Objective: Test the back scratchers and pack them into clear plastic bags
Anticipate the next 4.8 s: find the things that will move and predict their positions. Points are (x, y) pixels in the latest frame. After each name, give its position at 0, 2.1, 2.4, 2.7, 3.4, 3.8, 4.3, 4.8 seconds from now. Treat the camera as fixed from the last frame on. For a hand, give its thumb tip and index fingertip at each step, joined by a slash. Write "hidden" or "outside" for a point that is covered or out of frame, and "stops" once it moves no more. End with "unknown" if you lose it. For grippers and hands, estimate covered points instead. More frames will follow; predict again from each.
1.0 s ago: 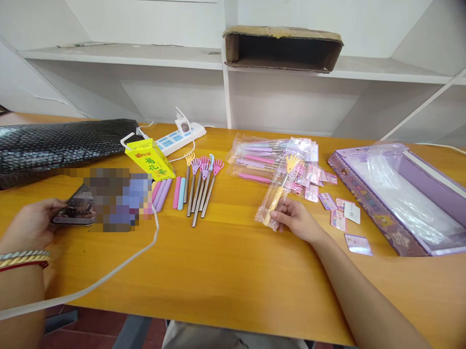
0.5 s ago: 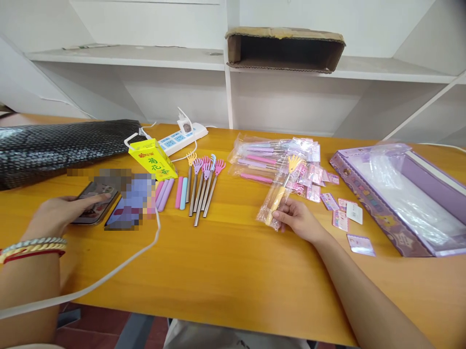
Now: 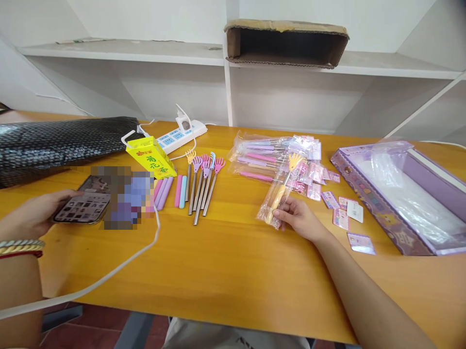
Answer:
left hand: (83, 197)/(91, 195) (63, 214)/(84, 194) (59, 216)/(83, 195) (71, 216)/(88, 195) (71, 209)/(84, 193) (76, 210)/(85, 196) (66, 207)/(80, 194) (72, 205)/(82, 197)

